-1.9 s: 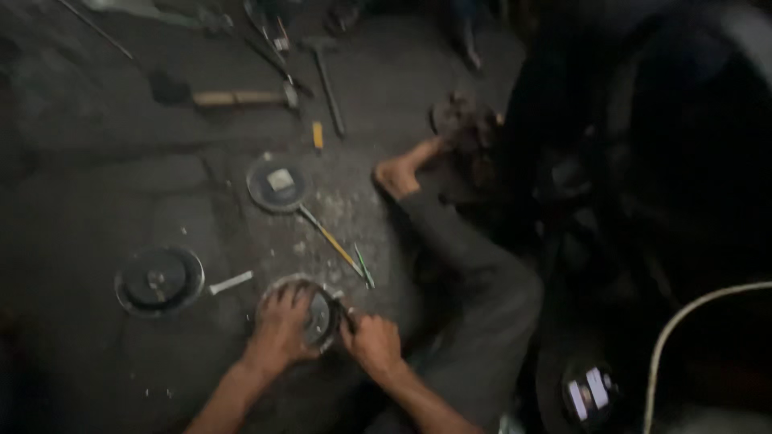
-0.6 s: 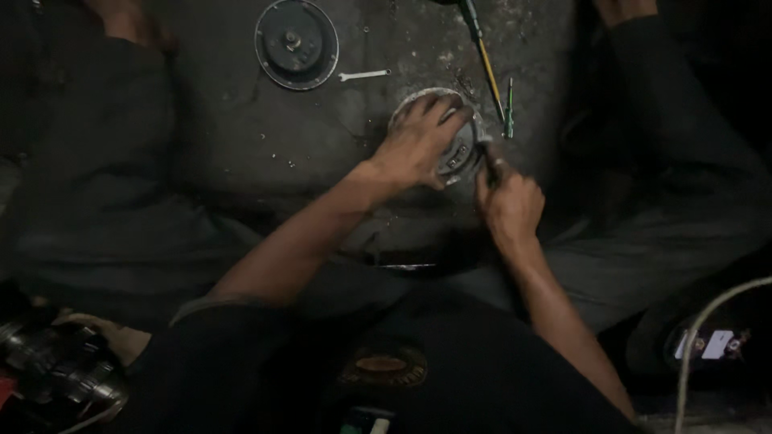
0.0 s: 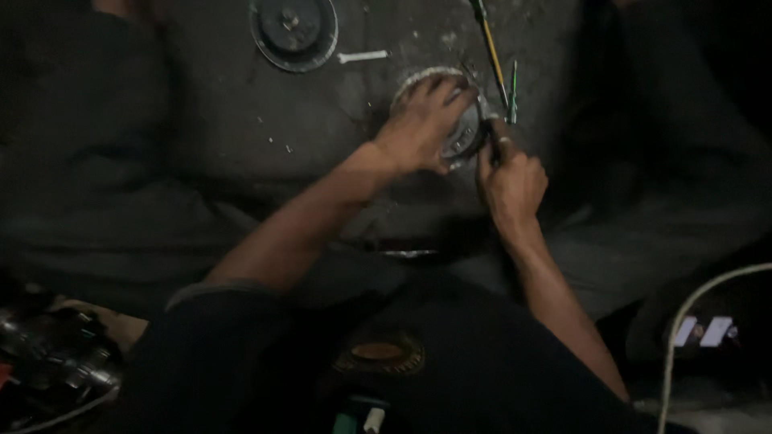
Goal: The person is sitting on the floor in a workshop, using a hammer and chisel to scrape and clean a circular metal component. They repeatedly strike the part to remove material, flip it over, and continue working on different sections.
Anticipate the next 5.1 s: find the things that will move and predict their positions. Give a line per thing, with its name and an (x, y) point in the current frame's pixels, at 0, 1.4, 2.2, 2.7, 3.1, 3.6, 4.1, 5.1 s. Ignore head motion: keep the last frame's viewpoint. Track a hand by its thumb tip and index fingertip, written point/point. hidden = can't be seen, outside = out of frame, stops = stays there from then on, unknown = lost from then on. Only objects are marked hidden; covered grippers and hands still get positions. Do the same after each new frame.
flat metal chisel scraper: (493, 137) (497, 154) (500, 157) (497, 142) (489, 176) (497, 147) (499, 126) (493, 105)
left hand: (443, 168)/(475, 90) (455, 174)/(480, 84) (457, 166)/(471, 81) (457, 165)/(470, 82) (458, 166)/(475, 79) (458, 166)/(475, 82) (451, 171)/(476, 87) (447, 171)/(479, 90)
right hand: (486, 149)/(495, 123) (493, 160)/(503, 147) (492, 153)/(498, 130) (490, 159)/(499, 139) (491, 162)/(503, 160) (492, 153)/(498, 137) (495, 136)/(504, 113) (496, 130)/(500, 100)

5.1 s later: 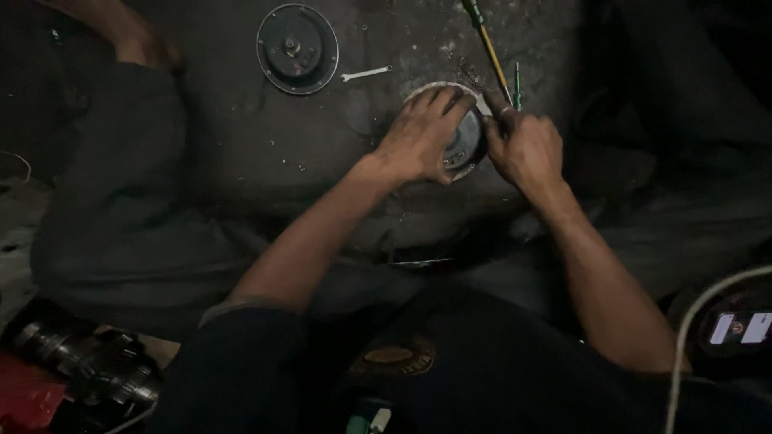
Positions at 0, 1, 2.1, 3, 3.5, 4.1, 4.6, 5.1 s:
flat metal chisel scraper: (489, 115) (496, 122) (509, 134) (500, 132) (498, 138) (498, 161) (503, 115) (504, 123)
right hand: (493, 139)/(496, 110) (492, 139)/(497, 114) (502, 145)/(517, 111) (497, 136)/(502, 123) (494, 137)/(505, 136) (494, 137)/(505, 137) (496, 127)/(505, 124) (512, 129)/(503, 112)

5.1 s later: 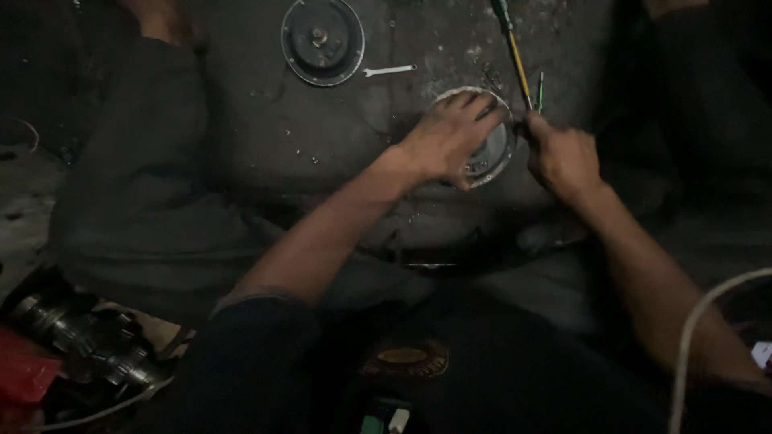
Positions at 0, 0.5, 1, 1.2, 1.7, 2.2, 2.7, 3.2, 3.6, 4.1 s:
round metal horn housing with pale rim: (472, 136) (469, 131) (473, 144) (508, 140) (506, 141) (474, 145) (479, 142) stops
flat metal chisel scraper: (523, 129) (519, 115) (587, 129) (596, 127) (586, 140) (547, 163) (519, 181) (525, 171) (519, 178) (521, 168)
left hand: (460, 185)/(504, 108) (463, 186)/(501, 108) (479, 185)/(502, 103) (509, 166)/(500, 96) (507, 164)/(499, 94) (480, 195)/(505, 114) stops
right hand: (531, 136)/(523, 118) (536, 144)/(530, 126) (587, 129)/(587, 137) (595, 127)/(591, 137) (586, 140)/(584, 143) (536, 163)/(541, 157) (511, 176)/(524, 177) stops

